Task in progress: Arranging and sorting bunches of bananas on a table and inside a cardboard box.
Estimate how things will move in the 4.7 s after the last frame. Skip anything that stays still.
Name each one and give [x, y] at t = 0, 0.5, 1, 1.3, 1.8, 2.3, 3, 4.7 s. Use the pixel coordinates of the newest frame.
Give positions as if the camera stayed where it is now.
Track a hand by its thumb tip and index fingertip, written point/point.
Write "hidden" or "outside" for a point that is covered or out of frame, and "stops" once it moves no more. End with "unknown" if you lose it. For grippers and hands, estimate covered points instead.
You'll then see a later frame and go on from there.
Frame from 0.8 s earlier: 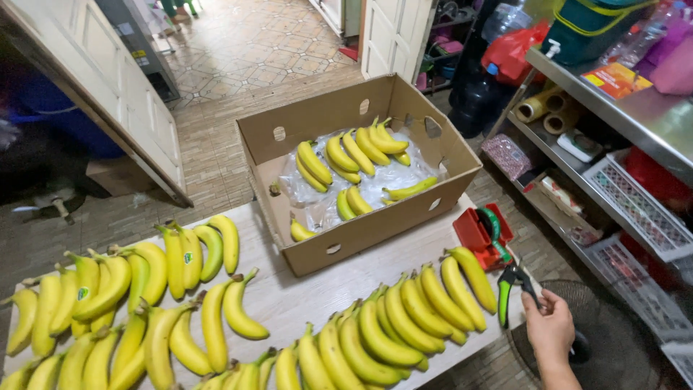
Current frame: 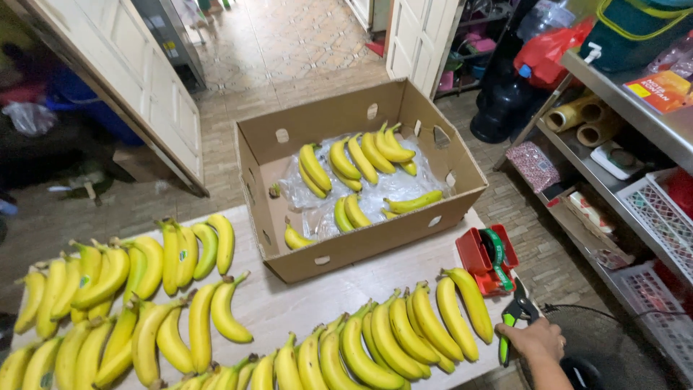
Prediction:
black and green pruning shears: [515, 314] [552, 305] [537, 253] [524, 247] [460, 219] [501, 199] [543, 231] hidden
yellow banana: [472, 303] [472, 303] [460, 288] [463, 295] [394, 317] [460, 294] [456, 308] [456, 308]
greenish-yellow banana: [415, 203] [415, 203] [415, 203] [415, 203] [415, 203] [415, 203] [415, 203] [422, 232]
right hand: [497, 324]/[542, 325] [544, 334]/[540, 316] [527, 268]/[525, 260] [513, 263]/[517, 254] [455, 245]/[449, 218] [490, 226]/[485, 206] [525, 256]/[527, 238] unknown

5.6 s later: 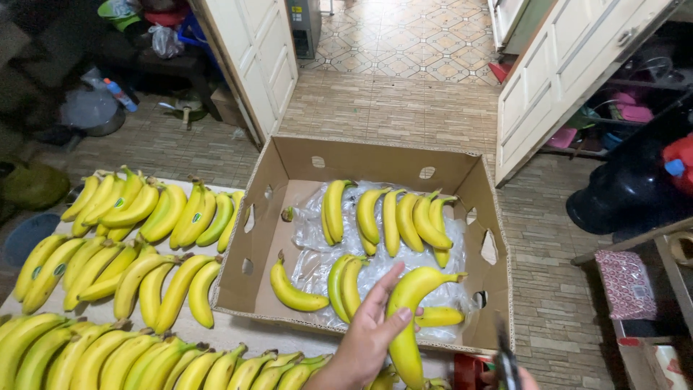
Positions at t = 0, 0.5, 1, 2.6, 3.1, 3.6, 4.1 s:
black and green pruning shears: hidden [472, 346] [471, 346] hidden hidden [460, 360] [450, 371]
greenish-yellow banana: [403, 314] [408, 323] [413, 331] [432, 294] stops
yellow banana with sticker: [435, 317] [435, 317] [435, 317] [439, 319] [442, 298] [397, 294] [373, 322]
left hand: [411, 312]/[400, 264] [416, 327]/[407, 283] [422, 334]/[413, 288] [414, 330]/[423, 309] [436, 289]/[423, 294] [398, 288]/[396, 261] [382, 313]/[375, 283]

